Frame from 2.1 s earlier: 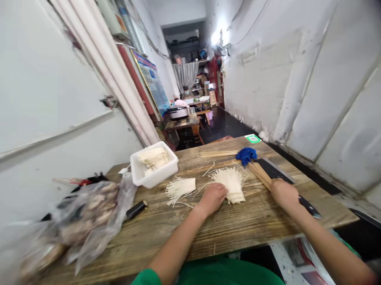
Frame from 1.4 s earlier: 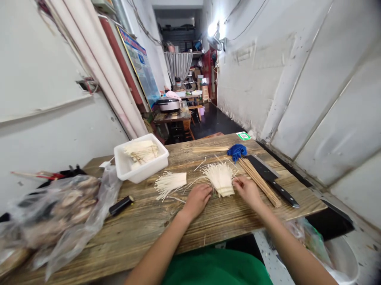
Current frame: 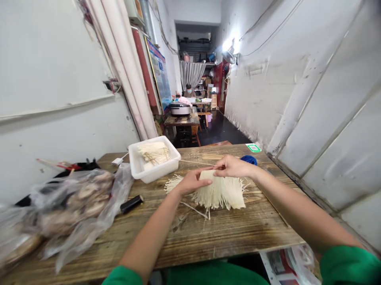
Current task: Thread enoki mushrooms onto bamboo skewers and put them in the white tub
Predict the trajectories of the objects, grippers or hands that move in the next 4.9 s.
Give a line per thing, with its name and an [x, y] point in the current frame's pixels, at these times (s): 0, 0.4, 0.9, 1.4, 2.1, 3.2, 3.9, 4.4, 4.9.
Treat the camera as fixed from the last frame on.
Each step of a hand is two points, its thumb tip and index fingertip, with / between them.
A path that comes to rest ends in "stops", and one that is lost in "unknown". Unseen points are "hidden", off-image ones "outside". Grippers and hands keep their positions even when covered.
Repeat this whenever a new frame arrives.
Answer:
enoki mushroom bunch: [211, 187] [206, 203] [188, 217] [191, 218] [191, 218] [194, 217] [202, 223] [205, 223] [206, 227]
bamboo skewer: [196, 163] [194, 167] [223, 209] [225, 211] [226, 213] [228, 213] [229, 215] stops
left hand: [212, 183]/[214, 169] [208, 188]/[213, 185] [187, 202]/[192, 196] [190, 204]/[196, 199] [193, 204]/[197, 200] [196, 203]/[200, 200] [211, 210]/[212, 211] [214, 212]/[212, 210] [217, 217]/[216, 215]
right hand: [215, 174]/[216, 177] [207, 176]/[203, 176] [253, 222]/[237, 211] [258, 222]/[239, 213] [257, 225]/[240, 215] [260, 225]/[241, 214] [248, 223]/[235, 213] [250, 222]/[236, 215] [249, 223]/[236, 218]

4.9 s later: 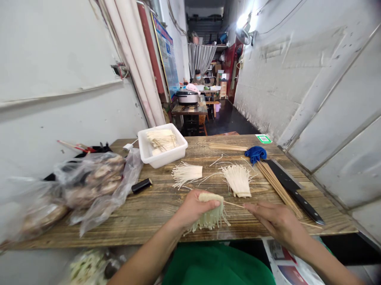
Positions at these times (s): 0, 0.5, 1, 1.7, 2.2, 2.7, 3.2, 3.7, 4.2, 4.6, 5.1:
enoki mushroom bunch: [211, 212] [214, 213] [214, 212] [221, 216] [224, 217] [225, 213] [227, 218] [229, 219] [230, 219] [231, 223] [218, 195]
bamboo skewer: [236, 205] [237, 205] [234, 202] [241, 210] [239, 209] [242, 207] [245, 209] [246, 208] [240, 206] [236, 204] [231, 202]
left hand: [223, 204]/[221, 203] [226, 207]/[225, 205] [225, 205]/[225, 196] [226, 212]/[228, 207] [229, 212]/[232, 208] [220, 208]/[223, 200] [224, 210]/[229, 201] [228, 213]/[232, 206] [226, 214]/[231, 205] [227, 218]/[232, 211] [206, 203]/[198, 183]
right hand: [255, 213]/[242, 206] [251, 211]/[238, 206] [245, 206]/[234, 203] [255, 214]/[241, 210] [247, 211]/[235, 209] [251, 213]/[238, 208] [254, 215]/[239, 209] [248, 213]/[237, 211] [250, 217]/[234, 206] [252, 225]/[236, 215] [242, 215]/[233, 199]

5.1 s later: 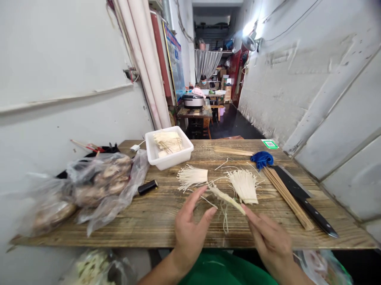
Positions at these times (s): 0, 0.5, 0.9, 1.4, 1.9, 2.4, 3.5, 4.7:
enoki mushroom bunch: [226, 200] [217, 190] [224, 194] [224, 197] [224, 198] [228, 200] [218, 207] [207, 205]
bamboo skewer: [239, 208] hidden hidden hidden hidden hidden [227, 209] [227, 195]
left hand: [215, 208]/[206, 187] [204, 195]/[206, 186] [206, 194]/[210, 187] [204, 194]/[207, 187] [203, 197]/[205, 188] [206, 199]/[210, 189] [211, 192]/[203, 173] [213, 192]/[214, 193]
right hand: [251, 222]/[242, 206] [215, 226]/[213, 207] [216, 231]/[222, 214] [220, 239]/[218, 216] [225, 242]/[220, 217] [223, 240]/[222, 219] [228, 213]/[224, 211] [233, 198]/[228, 200]

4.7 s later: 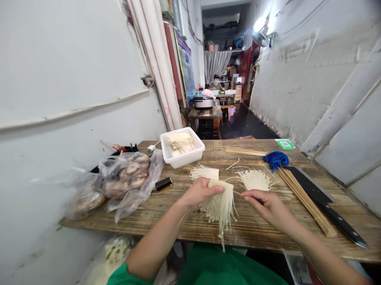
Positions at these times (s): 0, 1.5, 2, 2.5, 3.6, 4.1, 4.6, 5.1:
enoki mushroom bunch: [219, 201] [173, 129] [176, 133] [179, 137] stops
bamboo skewer: [238, 193] [185, 126] [188, 132] [190, 137] hidden hidden hidden hidden
bamboo skewer: hidden hidden hidden hidden hidden hidden [238, 190] [239, 176]
left hand: [225, 189]/[225, 191] [180, 197]/[181, 205] unknown
right hand: [245, 197]/[240, 199] [185, 127]/[187, 129] unknown

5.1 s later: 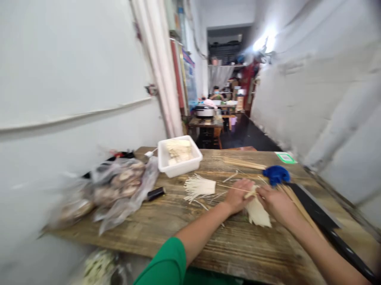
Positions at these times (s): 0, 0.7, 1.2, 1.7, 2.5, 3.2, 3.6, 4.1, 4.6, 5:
enoki mushroom bunch: [251, 191] [231, 189] [209, 191] [207, 200] [207, 201] [207, 202] [207, 202] [208, 203] stops
bamboo skewer: [235, 188] [219, 165] [230, 186] [227, 185] [224, 190] [223, 192] [224, 192] stops
left hand: [254, 196]/[255, 185] [233, 177]/[236, 176] [203, 178]/[209, 174] [206, 184]/[211, 181] [206, 188]/[208, 186] [207, 187]/[210, 187] [209, 188]/[211, 188] [210, 190]/[212, 190] [212, 192]/[213, 192] [213, 192]/[215, 194]
right hand: [256, 194]/[258, 195] [233, 175]/[232, 169] [248, 201]/[241, 195] [240, 195]/[231, 187] [240, 199]/[230, 192] [240, 199]/[230, 193] stops

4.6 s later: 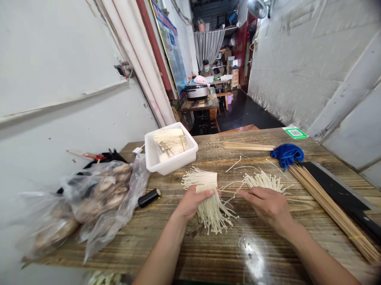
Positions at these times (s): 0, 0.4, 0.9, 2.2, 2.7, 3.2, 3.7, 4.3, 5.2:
enoki mushroom bunch: [213, 207] [214, 209] [216, 209] [219, 214] [219, 209] [222, 213] [224, 210] [224, 210] [229, 210]
bamboo skewer: [230, 192] [231, 193] [231, 191] [233, 193] [234, 189] [235, 192] [237, 190] [237, 191] [245, 195]
left hand: [215, 192]/[217, 190] [217, 193]/[220, 192] [219, 195]/[221, 190] [220, 198]/[222, 200] [218, 194]/[221, 194] [222, 198]/[225, 197] [224, 196]/[226, 189] [222, 193]/[224, 188] [227, 203]/[230, 195]

